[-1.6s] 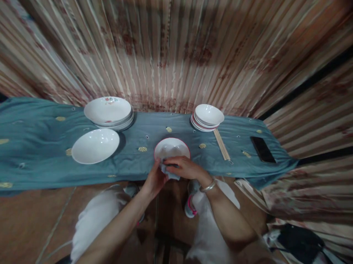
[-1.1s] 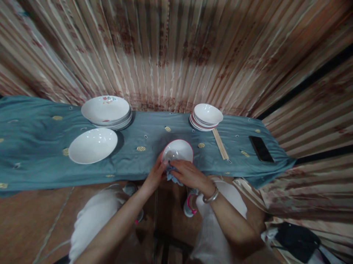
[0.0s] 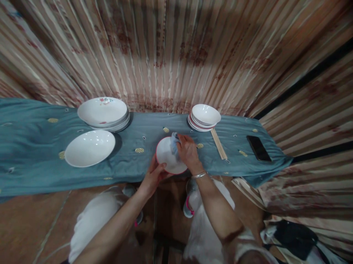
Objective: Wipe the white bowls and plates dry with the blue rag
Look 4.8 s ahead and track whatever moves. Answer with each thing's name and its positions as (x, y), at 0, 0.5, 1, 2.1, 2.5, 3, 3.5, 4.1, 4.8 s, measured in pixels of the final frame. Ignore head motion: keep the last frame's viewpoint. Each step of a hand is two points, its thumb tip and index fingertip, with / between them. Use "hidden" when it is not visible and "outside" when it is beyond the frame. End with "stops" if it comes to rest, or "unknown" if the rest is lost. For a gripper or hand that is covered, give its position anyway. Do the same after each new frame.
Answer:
blue rag: (175, 144) (158, 146) (163, 164) (168, 146) (163, 150) (163, 160) (172, 158) (180, 140) (176, 139)
right hand: (179, 142)/(175, 136) (161, 154)/(153, 145) (167, 166)/(160, 169) (170, 149)/(167, 139) (166, 154)/(159, 146) (165, 165)/(162, 165) (175, 165)/(170, 165) (179, 145)/(175, 142) (174, 142)/(171, 135)

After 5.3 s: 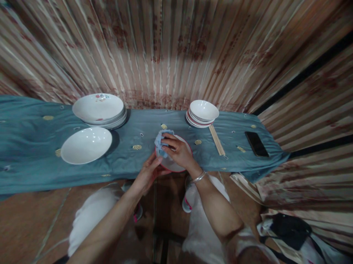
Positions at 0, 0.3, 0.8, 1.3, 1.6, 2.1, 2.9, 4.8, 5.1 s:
small white bowl with red rim: (174, 153) (174, 153) (172, 150) (170, 150) (169, 151) (169, 151) (174, 153) (166, 147) (165, 148)
blue rag: (162, 142) (157, 146) (164, 162) (168, 160) (170, 154) (170, 141) (163, 143) (170, 155) (172, 147)
left hand: (163, 158)/(164, 148) (161, 157)/(163, 152) (159, 156)/(163, 152) (163, 158)/(160, 147) (164, 157)/(159, 146) (163, 158)/(161, 148) (164, 158)/(164, 149) (158, 153)/(156, 145) (158, 154)/(156, 145)
right hand: (162, 147)/(157, 144) (159, 155)/(155, 153) (164, 163)/(161, 165) (170, 163)/(168, 165) (173, 156)/(173, 158) (172, 146)/(167, 143) (167, 149)/(161, 138) (174, 160)/(168, 163) (175, 153)/(169, 156)

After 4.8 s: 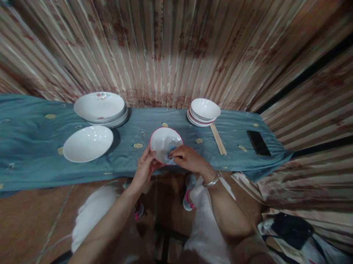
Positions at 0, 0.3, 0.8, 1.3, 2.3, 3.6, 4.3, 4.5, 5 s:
small white bowl with red rim: (167, 146) (166, 147) (170, 148) (169, 147) (165, 145) (175, 152) (169, 146) stops
blue rag: (171, 153) (173, 146) (165, 143) (163, 156) (177, 133) (158, 143) (166, 160) (168, 160) (173, 143)
left hand: (159, 152)/(157, 143) (159, 152)/(157, 143) (160, 154)/(160, 147) (158, 153)/(159, 147) (155, 151)/(154, 142) (162, 154)/(164, 147) (158, 152)/(159, 146) (159, 153)/(157, 144) (160, 152)/(157, 142)
right hand: (175, 159)/(168, 162) (176, 152)/(170, 155) (167, 153)/(160, 144) (170, 161)/(160, 163) (181, 144)/(172, 138) (167, 150)/(155, 147) (168, 158)/(161, 162) (172, 160)/(167, 165) (178, 148)/(171, 147)

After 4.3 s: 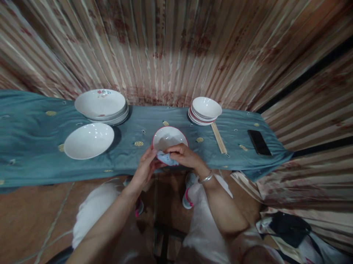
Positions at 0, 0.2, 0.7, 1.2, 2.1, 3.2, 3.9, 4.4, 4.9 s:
blue rag: (167, 158) (169, 158) (174, 141) (167, 140) (170, 153) (163, 142) (168, 157) (173, 140) (172, 136)
left hand: (159, 150)/(159, 144) (160, 151)/(158, 142) (161, 150)/(158, 140) (161, 151)/(160, 143) (162, 151)/(160, 143) (162, 151)/(162, 144) (159, 150)/(155, 140) (157, 149)/(153, 139) (159, 150)/(159, 143)
right hand: (169, 156)/(162, 160) (173, 158)/(168, 163) (179, 146)/(172, 145) (171, 145)/(164, 139) (175, 159)/(169, 161) (166, 146)/(160, 142) (173, 160)/(170, 164) (177, 147)/(171, 147) (173, 139)/(169, 136)

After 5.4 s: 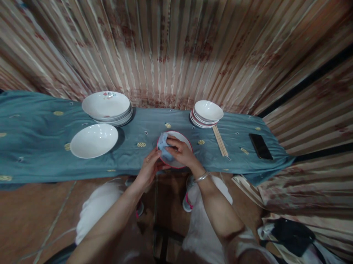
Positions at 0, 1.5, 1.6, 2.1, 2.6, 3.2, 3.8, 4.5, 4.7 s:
small white bowl with red rim: (174, 150) (173, 149) (174, 149) (172, 147) (170, 145) (167, 143) (175, 150) (178, 156) (178, 154)
blue rag: (164, 145) (172, 146) (170, 145) (165, 155) (172, 157) (179, 138) (176, 135) (170, 139) (179, 138)
left hand: (163, 151)/(164, 147) (166, 152)/(163, 144) (165, 152)/(164, 144) (163, 151)/(162, 144) (161, 151)/(157, 141) (158, 148)/(156, 139) (164, 153)/(165, 146) (169, 156)/(169, 148) (168, 155)/(168, 147)
right hand: (165, 148)/(161, 144) (175, 149)/(171, 149) (173, 150)/(168, 146) (168, 161)/(161, 162) (178, 162)/(170, 164) (183, 144)/(178, 138) (180, 138)/(174, 132) (175, 140)/(168, 135) (182, 139)/(177, 134)

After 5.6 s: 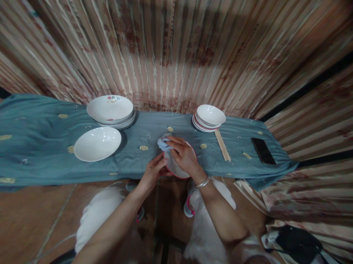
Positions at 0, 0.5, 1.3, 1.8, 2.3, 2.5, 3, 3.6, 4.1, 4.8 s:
small white bowl with red rim: (180, 158) (178, 153) (171, 146) (173, 150) (176, 151) (177, 151) (175, 150) (175, 151) (176, 151) (178, 151)
blue rag: (164, 143) (162, 148) (171, 158) (177, 143) (168, 142) (165, 148) (168, 158) (175, 150) (173, 143) (166, 153)
left hand: (170, 159)/(170, 152) (166, 158)/(166, 152) (165, 159)/(158, 142) (168, 160)/(162, 146) (168, 160)/(166, 147) (168, 160)/(165, 147) (167, 159)/(164, 148) (169, 160)/(164, 146) (169, 159)/(167, 148) (168, 159)/(167, 149)
right hand: (171, 149)/(162, 143) (169, 157)/(160, 150) (179, 160)/(170, 163) (182, 147)/(176, 146) (171, 152)/(166, 141) (168, 157)/(161, 150) (171, 166)/(166, 166) (178, 156)/(174, 160) (174, 150)/(173, 141) (168, 161)/(163, 159)

